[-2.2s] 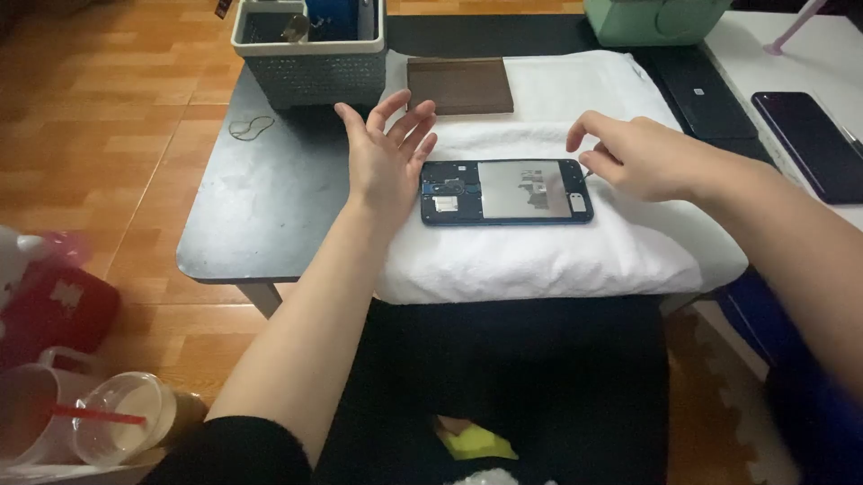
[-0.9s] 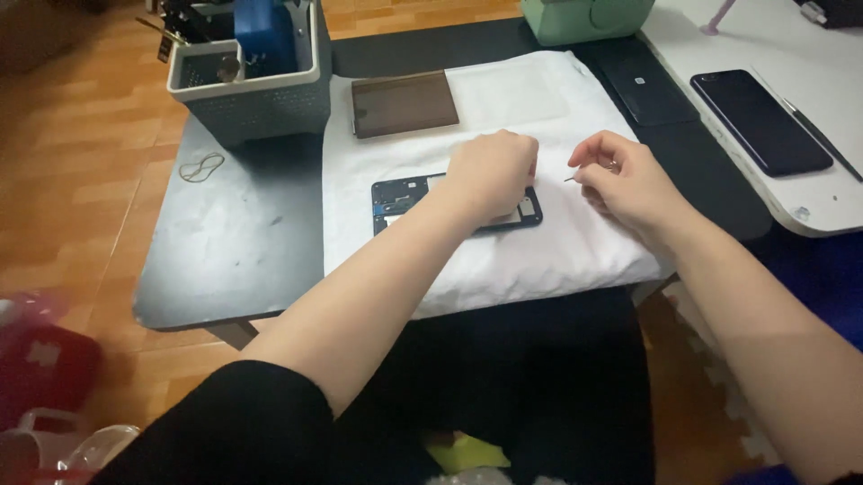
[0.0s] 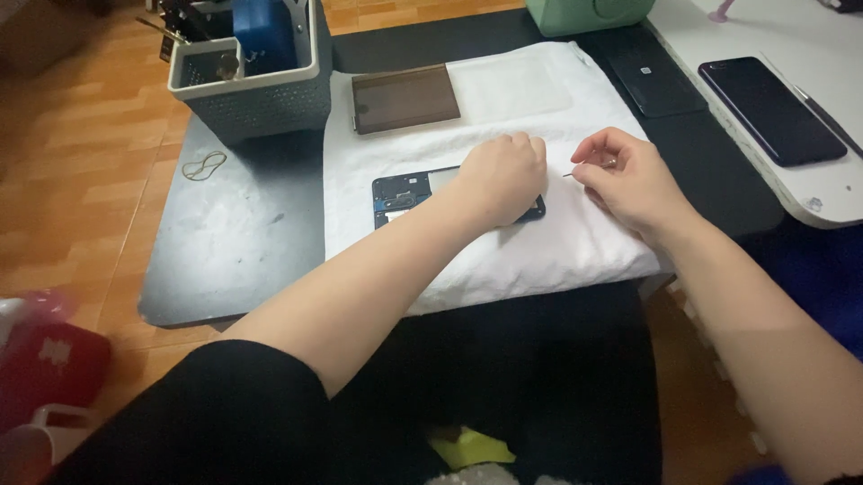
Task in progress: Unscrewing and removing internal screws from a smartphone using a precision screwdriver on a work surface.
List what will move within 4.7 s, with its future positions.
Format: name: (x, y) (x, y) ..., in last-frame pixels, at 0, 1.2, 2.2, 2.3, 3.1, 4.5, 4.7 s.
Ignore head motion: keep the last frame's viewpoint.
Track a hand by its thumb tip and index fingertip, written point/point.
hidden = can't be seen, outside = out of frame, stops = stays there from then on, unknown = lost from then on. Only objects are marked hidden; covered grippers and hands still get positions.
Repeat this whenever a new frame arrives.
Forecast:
small silver precision screwdriver: (587, 168) (545, 151) (534, 149) (540, 150) (541, 164) (579, 163) (576, 163)
left hand: (520, 184)/(518, 170) (491, 171)/(492, 169) (488, 171)/(490, 165) (491, 171)/(490, 164) (486, 171)/(488, 166) (532, 169)/(522, 171) (528, 168)/(518, 173)
right hand: (579, 175)/(572, 161) (526, 151)/(549, 169) (524, 137)/(566, 175) (527, 150)/(561, 186) (552, 173)/(556, 175) (575, 172)/(569, 165) (574, 169)/(568, 163)

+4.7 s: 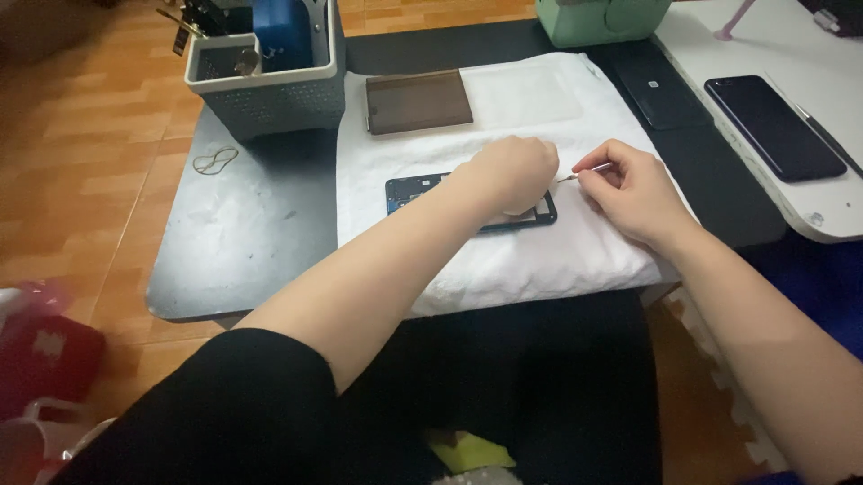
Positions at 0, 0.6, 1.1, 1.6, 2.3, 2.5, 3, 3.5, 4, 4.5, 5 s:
small silver precision screwdriver: (588, 171) (599, 165) (593, 163) (570, 162) (561, 160) (555, 160) (556, 161) (547, 170) (544, 170) (542, 165) (537, 163)
left hand: (538, 174)/(528, 179) (543, 179)/(549, 176) (553, 186)/(545, 183) (516, 176)/(525, 163) (510, 180)/(525, 148) (512, 184)/(526, 149) (512, 183)/(526, 148) (512, 187)/(524, 151) (513, 186)/(523, 152) stops
right hand: (585, 176)/(579, 170) (579, 169)/(580, 173) (572, 163)/(582, 163) (553, 155)/(566, 163) (548, 159)/(562, 168) (545, 155)/(562, 169) (551, 163)/(558, 167) (550, 166)/(543, 170) (541, 160)/(546, 170) (551, 175)/(541, 169) (544, 169)/(540, 169)

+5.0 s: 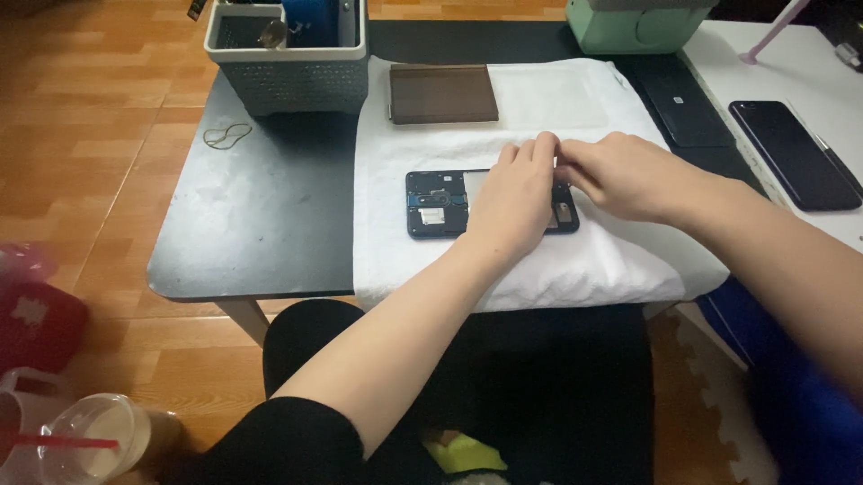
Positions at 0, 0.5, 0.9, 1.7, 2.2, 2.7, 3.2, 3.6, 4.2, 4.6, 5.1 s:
small silver precision screwdriver: (564, 168) (568, 175) (572, 180) (612, 182) (587, 168) (586, 171) (584, 166) (582, 168) (612, 174) stops
left hand: (537, 187)/(550, 162) (538, 180)/(546, 166) (566, 197)/(557, 194) (556, 200)/(549, 184) (536, 176)/(548, 158) (538, 175)/(545, 156) (537, 176)/(544, 157) (538, 177)/(545, 158) (566, 190)/(564, 185) (564, 188)/(557, 182) (526, 135)/(534, 126)
right hand: (571, 175)/(564, 174) (577, 179)/(561, 166) (581, 183)/(565, 172) (603, 179)/(603, 168) (573, 155)/(582, 179) (571, 164)/(585, 180) (569, 161)/(583, 174) (565, 168)/(579, 181) (595, 162)/(599, 179) stops

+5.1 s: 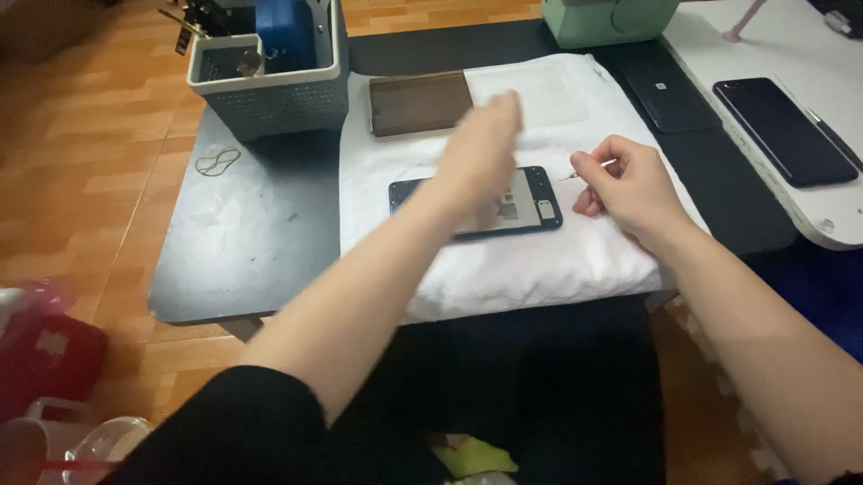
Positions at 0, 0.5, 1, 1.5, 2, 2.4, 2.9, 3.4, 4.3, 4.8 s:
small silver precision screwdriver: (592, 168) (593, 172) (593, 173) (571, 161) (563, 151) (560, 160) (559, 158) stops
left hand: (503, 137)/(510, 128) (371, 119)/(380, 99) (364, 120)/(383, 115) (382, 127)/(399, 113) (492, 171)/(494, 164) stops
right hand: (572, 157)/(577, 175) (573, 161)/(582, 179) (572, 162)/(584, 182) (564, 164)/(560, 159) (545, 141)/(560, 160) (541, 145)/(561, 162) (539, 146)/(562, 163) (541, 143)/(562, 169) (536, 142)/(560, 163) (534, 151)/(557, 170)

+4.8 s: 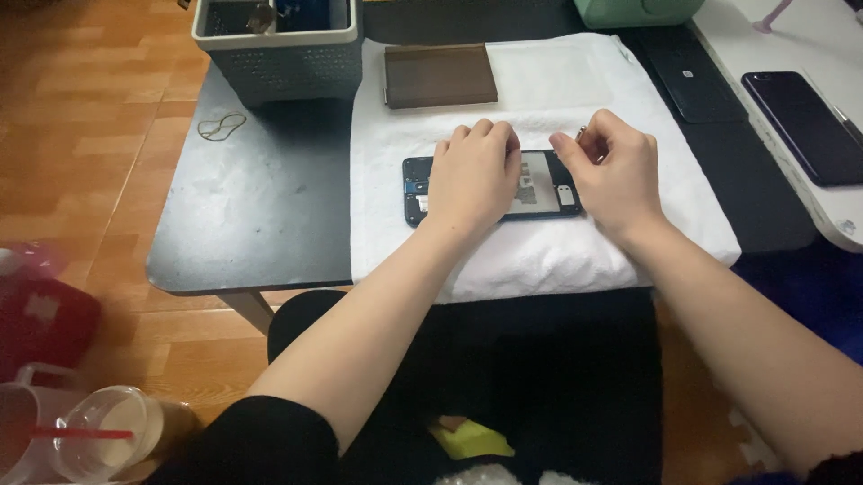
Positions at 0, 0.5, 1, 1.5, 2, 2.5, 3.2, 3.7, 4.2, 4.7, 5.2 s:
left hand: (510, 153)/(513, 151) (532, 161)/(513, 154) (550, 175)/(511, 157) stops
right hand: (556, 133)/(578, 156) (558, 145)/(574, 159) (562, 119)/(592, 163) (571, 147)/(573, 148) (565, 149)/(564, 157) (567, 149)/(562, 142) (563, 146)/(557, 145) (555, 148)/(558, 148) (567, 157)/(558, 144) (562, 149)/(562, 153) (570, 158)/(558, 148)

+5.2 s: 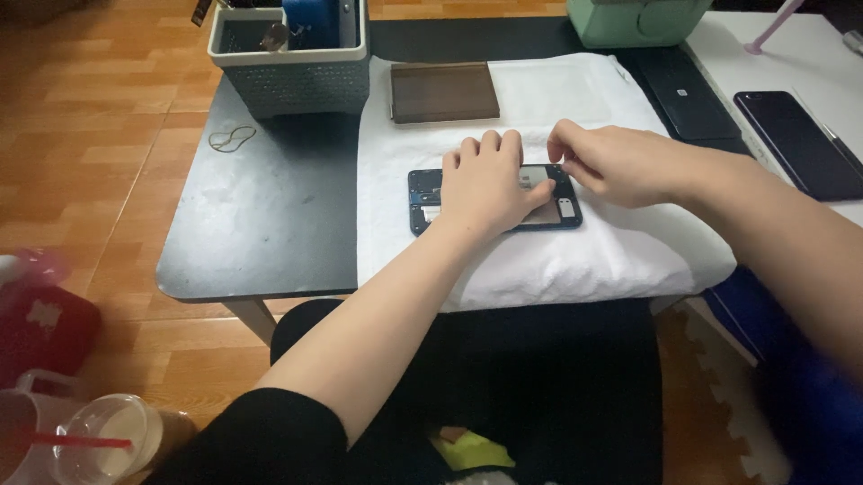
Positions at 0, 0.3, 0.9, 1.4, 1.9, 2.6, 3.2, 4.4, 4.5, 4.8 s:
small silver precision screwdriver: (565, 162) (573, 164) (615, 171) (600, 161) (587, 157) (584, 156) (576, 157) (589, 155) (585, 156) (581, 153)
left hand: (555, 186)/(517, 169) (556, 185)/(517, 168) (551, 185)/(521, 167) (555, 192)/(522, 166) (557, 194)/(539, 165) (556, 194)/(539, 163) (556, 192)/(540, 165) (556, 191)/(557, 166) (556, 194)/(553, 162) (558, 194)/(550, 160)
right hand: (572, 169)/(560, 160) (582, 174)/(567, 158) (601, 173)/(593, 156) (587, 160)/(584, 161) (578, 145)/(572, 159) (575, 150)/(570, 165) (573, 155)/(583, 162) (586, 159)/(589, 164) (580, 159)/(583, 164) (576, 158)/(579, 164)

